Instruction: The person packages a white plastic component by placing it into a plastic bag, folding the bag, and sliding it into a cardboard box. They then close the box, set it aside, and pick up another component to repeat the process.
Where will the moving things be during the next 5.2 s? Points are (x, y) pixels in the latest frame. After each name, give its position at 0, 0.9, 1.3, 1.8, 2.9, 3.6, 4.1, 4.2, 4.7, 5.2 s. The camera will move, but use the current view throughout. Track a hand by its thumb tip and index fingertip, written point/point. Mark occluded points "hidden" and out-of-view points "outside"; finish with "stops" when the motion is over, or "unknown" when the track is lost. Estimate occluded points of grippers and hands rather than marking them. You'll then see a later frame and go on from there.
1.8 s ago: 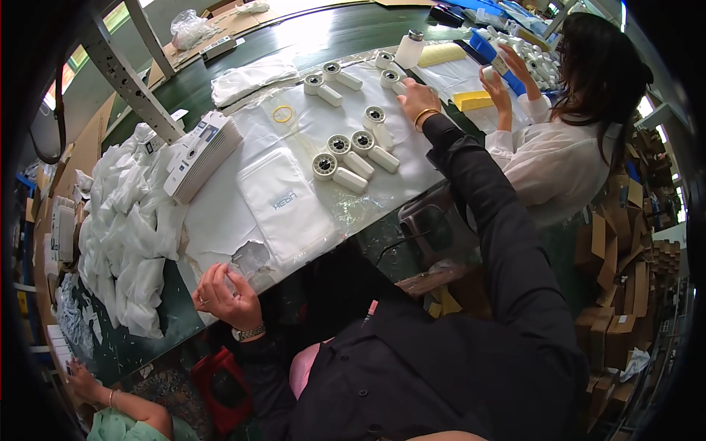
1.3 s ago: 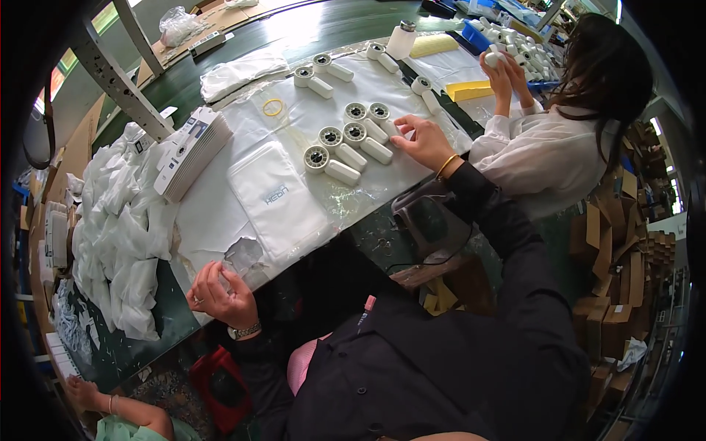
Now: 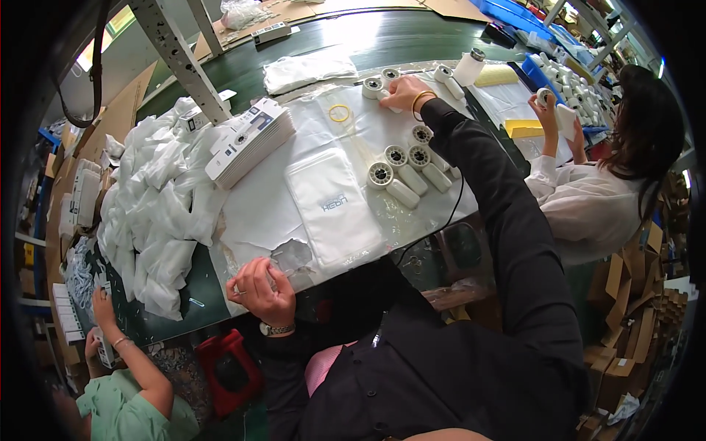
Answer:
white handheld fan: (448, 79) (444, 80) (405, 74) (297, 327) (372, 255) (366, 258) (360, 286) (356, 282) (338, 271) (337, 256)
white handheld fan: (381, 93) (360, 131) stops
white handheld fan: (395, 78) (374, 120) stops
left hand: (268, 267)/(267, 260) (277, 270)/(272, 264) (277, 258)/(270, 251) (295, 269)/(324, 262) (339, 244)/(333, 237) (333, 239)/(326, 237) (333, 233)/(326, 232) (333, 232)/(326, 231) (324, 240)/(318, 233) (287, 242)/(258, 214)
right hand: (376, 105)/(389, 97) (445, 92)/(454, 91) (423, 86)/(418, 83) (347, 263)/(320, 254) (380, 263)/(379, 234) (377, 268)/(370, 240) (384, 289)/(369, 268) (381, 289)/(365, 263) (362, 270)/(350, 231) (356, 260)/(349, 227)

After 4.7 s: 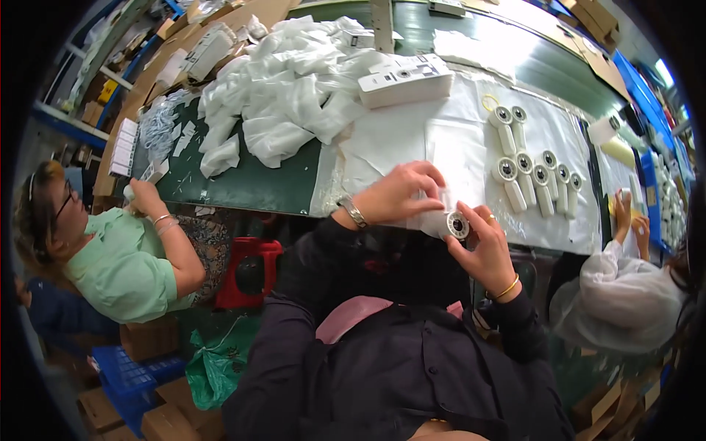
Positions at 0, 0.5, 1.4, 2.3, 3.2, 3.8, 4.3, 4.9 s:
white handheld fan: (453, 218) (456, 206) (448, 190) (450, 176) (447, 180) stops
frosted plastic bag with logo: (453, 171) (454, 174) (446, 172) (452, 176) (447, 193) (451, 188) stops
left hand: (436, 195)/(433, 186) (411, 175)/(392, 140) (433, 228)/(446, 232) (439, 209)/(439, 222) (416, 232)/(415, 243) (418, 227)/(416, 243) stops
right hand: (451, 240)/(461, 200) (453, 227)/(463, 196) (452, 213)/(459, 184) (474, 199)/(476, 181) (479, 243)/(481, 233) (430, 247)/(434, 241) (425, 245)/(431, 241) (423, 242)/(429, 236)

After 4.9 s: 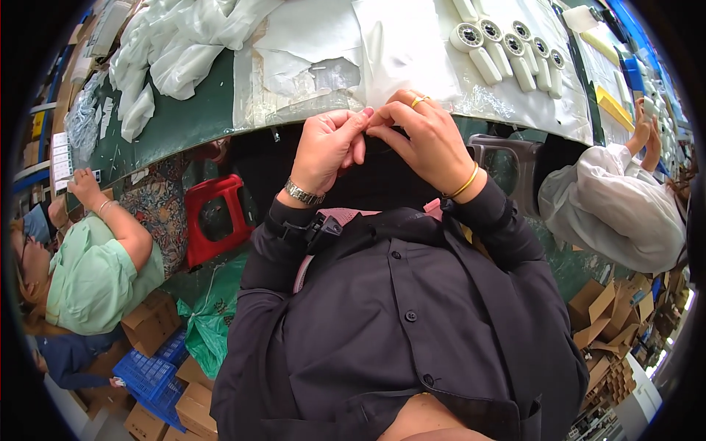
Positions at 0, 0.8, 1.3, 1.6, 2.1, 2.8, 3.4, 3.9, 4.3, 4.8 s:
white handheld fan: (390, 55) (389, 54) (389, 66) (389, 74) (383, 71) (384, 66) (389, 59) (190, 64) hidden hidden
frosted plastic bag with logo: (399, 57) (399, 57) (389, 80) (389, 85) (388, 91) (388, 70) (391, 59) (190, 62) (197, 58) (203, 53)
pile of white bagged fans: (176, 44) (176, 44) (176, 44) (176, 44) (176, 44) (176, 44) (176, 44) (176, 44) (159, 19) (167, 12)
left hand: (366, 112)/(370, 131) (367, 111)/(365, 131) (351, 111)/(351, 125) (345, 132)/(342, 136) (360, 114)/(368, 97) (368, 65)/(355, 76) (406, 82)/(376, 47) (208, 73)/(176, 65) (213, 80)/(173, 51) (211, 82)/(185, 42)
right hand: (376, 130)/(382, 121) (377, 131)/(384, 124) (429, 135)/(438, 124) (497, 114)/(507, 99) (418, 125)/(401, 102) (413, 65)/(421, 79) (444, 65)/(445, 61) (425, 73)/(428, 56) (243, 65)/(215, 7) (221, 58)/(194, 18)

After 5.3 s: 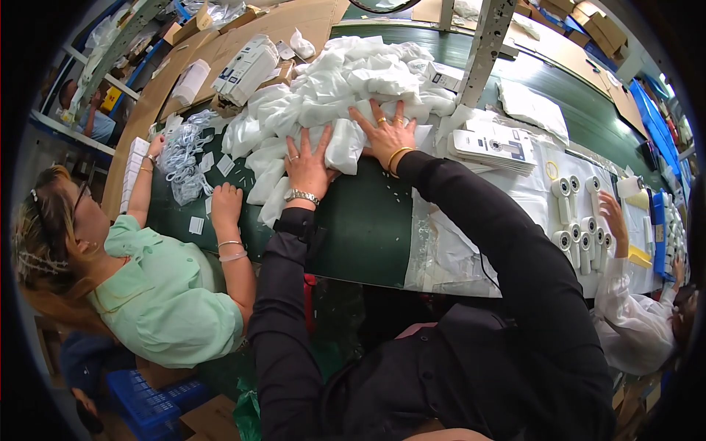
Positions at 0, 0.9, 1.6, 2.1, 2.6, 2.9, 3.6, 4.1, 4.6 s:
white handheld fan: (564, 245) (564, 245) (559, 247) (572, 258) (557, 245) (553, 257) (526, 263) (514, 280) (516, 283)
pile of white bagged fans: (331, 99) (365, 102) (515, 202) stops
left hand: (338, 171)/(331, 127) (346, 151)/(341, 125) (504, 269)/(514, 244) (560, 340)/(573, 304) (503, 269)/(514, 250) (492, 258)/(499, 242) (494, 261)/(494, 255) (497, 248)/(495, 245) (507, 255)/(506, 252)
right hand: (360, 151)/(351, 108) (551, 214)/(565, 196) (552, 250)/(559, 235) (650, 245)/(648, 230) (548, 241)/(559, 233) (534, 257)/(551, 247) (519, 283)/(530, 261) (509, 304)/(515, 282) (509, 302)/(520, 270)

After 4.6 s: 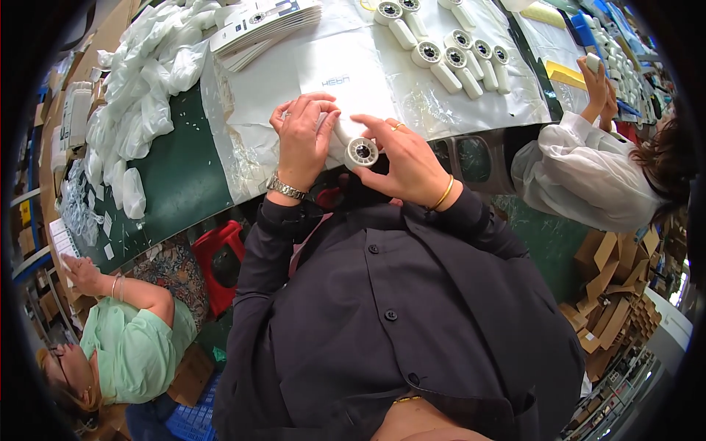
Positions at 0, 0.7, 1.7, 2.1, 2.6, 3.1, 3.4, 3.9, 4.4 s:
white handheld fan: (354, 141) (345, 114) (342, 81) (346, 86) (346, 88) (344, 92) (341, 92) stops
frosted plastic bag with logo: (342, 94) (337, 92) (350, 99) (353, 104) (352, 101) (350, 101) (347, 106) (349, 102) (344, 104)
left hand: (337, 115)/(334, 112) (341, 134)/(344, 117) (338, 148)/(343, 154) (332, 150)/(335, 160) (332, 144)/(339, 158) (334, 146)/(341, 161) (331, 148)/(337, 164) (323, 157)/(330, 170) (322, 154)/(329, 168)
right hand: (363, 166)/(352, 124) (354, 142)/(356, 110) (386, 132)/(391, 113) (393, 144)/(397, 130) (342, 157)/(347, 148) (346, 167)/(352, 158) (361, 155)/(366, 144) (336, 174)/(343, 164) (343, 182)/(351, 169)

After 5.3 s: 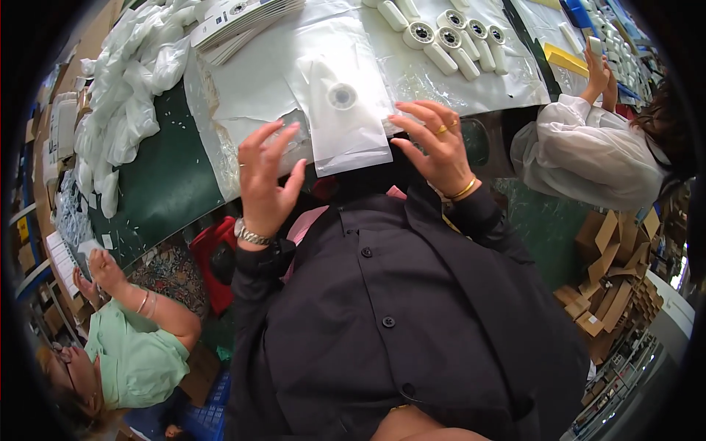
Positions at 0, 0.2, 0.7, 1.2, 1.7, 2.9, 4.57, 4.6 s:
white handheld fan: (334, 88) (335, 90) (334, 98) (333, 96) (342, 98) (116, 118) hidden hidden
frosted plastic bag with logo: (343, 110) (345, 116) (338, 101) (337, 101) (344, 99) (116, 118) hidden hidden
left hand: (296, 154)/(298, 133) (315, 151)/(333, 130) (319, 112)/(314, 111) (316, 94)/(311, 105) (337, 106)/(314, 89) (123, 116)/(104, 131) (257, 28)/outside (257, 28)/outside
right hand: (408, 135)/(396, 119) (389, 135)/(369, 123) (368, 108)/(372, 111) (361, 100)/(373, 110) (374, 96)/(379, 105) (379, 91)/(382, 99) (364, 98)/(373, 113) (364, 98)/(373, 113)

